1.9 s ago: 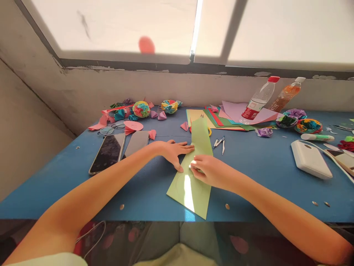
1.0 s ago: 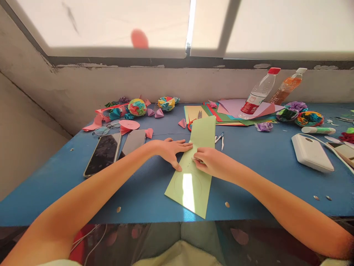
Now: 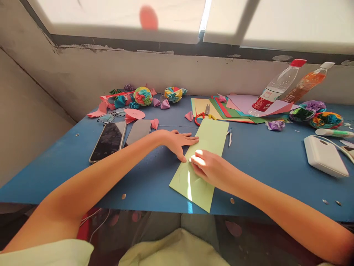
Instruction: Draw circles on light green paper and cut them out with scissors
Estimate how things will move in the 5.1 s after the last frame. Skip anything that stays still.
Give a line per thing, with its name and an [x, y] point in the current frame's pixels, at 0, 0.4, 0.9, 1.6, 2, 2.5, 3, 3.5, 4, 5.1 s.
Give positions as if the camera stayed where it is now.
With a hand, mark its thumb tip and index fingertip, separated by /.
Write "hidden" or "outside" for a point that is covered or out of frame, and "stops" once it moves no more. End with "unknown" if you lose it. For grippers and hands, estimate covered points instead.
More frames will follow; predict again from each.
small white eraser: [190, 160] [192, 158] [178, 177] [186, 164] [184, 162] [183, 164] [196, 150] [198, 147] [199, 144] [207, 148]
left hand: [186, 163]/[202, 141] [179, 171]/[201, 143] [174, 186]/[197, 152] [171, 185]/[198, 151] [171, 184]/[198, 152] [172, 185]/[198, 153] [183, 180]/[198, 152] [199, 154]/[203, 143] [196, 150]/[201, 143] [198, 150]/[201, 143]
right hand: [194, 164]/[196, 170] [194, 161]/[196, 167] [187, 175]/[187, 178] [189, 173]/[191, 178] [187, 175]/[187, 178] [186, 177]/[189, 182] [198, 154]/[197, 157] [201, 145]/[195, 149] [206, 144]/[200, 148] [216, 149]/[209, 154]

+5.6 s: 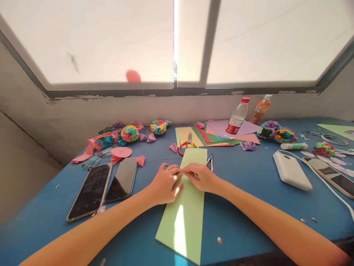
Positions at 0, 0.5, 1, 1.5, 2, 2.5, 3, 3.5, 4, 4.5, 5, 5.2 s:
folded light green paper: [187, 198] [188, 187] [188, 196] stops
left hand: [182, 184]/[187, 176] [182, 181]/[189, 170] [185, 183]/[189, 170] [185, 182]/[188, 166] [188, 187]/[189, 171] [188, 188]/[188, 169] [188, 187]/[188, 169] [184, 185]/[188, 172] [185, 176]/[198, 181] [187, 177]/[197, 175] [185, 177]/[198, 175] [185, 178]/[200, 175]
right hand: [189, 173]/[183, 174] [190, 175]/[187, 177] [190, 174]/[189, 176] [193, 173]/[186, 171] [189, 176]/[182, 177] [195, 177]/[190, 181] [198, 176]/[193, 179] [195, 173]/[191, 176] [196, 175]/[194, 183] [207, 182]/[208, 193] [202, 181]/[200, 187] [199, 177]/[192, 179]

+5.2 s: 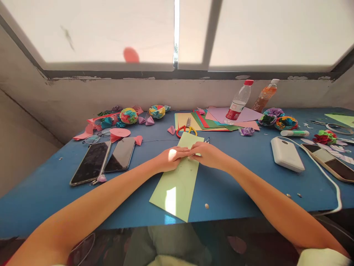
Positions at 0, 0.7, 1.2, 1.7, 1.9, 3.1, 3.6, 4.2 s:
folded light green paper: [180, 174] [181, 175] [180, 172] [181, 174] [181, 173] [182, 173] [181, 175] [178, 182]
left hand: [179, 156]/[194, 155] [181, 156]/[195, 158] [182, 157]/[195, 155] [184, 157]/[194, 154] [185, 158]/[194, 154] [170, 173]/[183, 157] [179, 151]/[188, 140] [237, 168]/[242, 151]
right hand: [193, 156]/[186, 158] [192, 157]/[188, 161] [191, 156]/[191, 159] [199, 167]/[199, 174] [202, 174]/[201, 182] [183, 176]/[178, 180] unknown

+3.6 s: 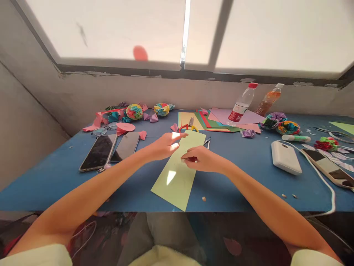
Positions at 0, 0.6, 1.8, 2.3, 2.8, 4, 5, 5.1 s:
small white eraser: hidden hidden hidden [175, 167] [192, 166] [186, 151] stops
left hand: [181, 145]/[189, 137] [234, 163]/[240, 148] [170, 168]/[179, 152] [174, 167]/[182, 154] [174, 167]/[183, 153] [178, 158]/[183, 151] unknown

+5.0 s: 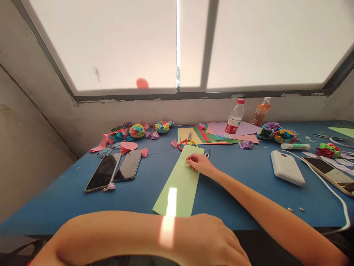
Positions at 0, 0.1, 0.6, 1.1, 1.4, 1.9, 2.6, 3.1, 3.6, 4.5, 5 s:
small white eraser: [187, 163] [186, 164] [184, 164] [181, 164] [182, 164] hidden hidden [177, 183] [181, 190] [190, 206] [179, 189]
folded light green paper: [183, 181] [183, 181] [183, 181] [183, 181] [183, 181] [182, 183] [177, 183] [178, 182] [176, 180] [177, 182] [177, 189]
right hand: [187, 161]/[187, 163] [187, 162]/[186, 164] [179, 166]/[181, 171] [181, 162]/[184, 167] [181, 163]/[182, 166] [187, 166]/[185, 168] [175, 186]/[170, 192] [180, 188]/[181, 191] [189, 190]/[186, 192] [193, 209]/[203, 216] [179, 186]/[177, 189]

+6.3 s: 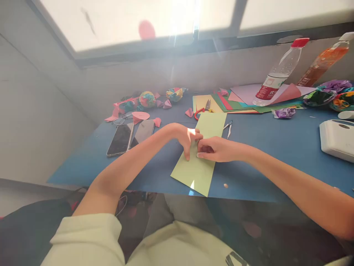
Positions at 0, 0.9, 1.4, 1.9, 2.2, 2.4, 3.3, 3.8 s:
small white eraser: [198, 155] hidden hidden hidden [188, 153] [188, 154] [184, 162] [183, 160]
left hand: [188, 159]/[198, 146] [184, 166]/[199, 148] unknown
right hand: [198, 155]/[205, 155] [195, 155]/[196, 161] [199, 154]/[194, 160] [193, 152]/[192, 153] [194, 153]/[193, 153] [197, 150]/[194, 150] [188, 163]/[192, 165] [188, 158]/[188, 162]

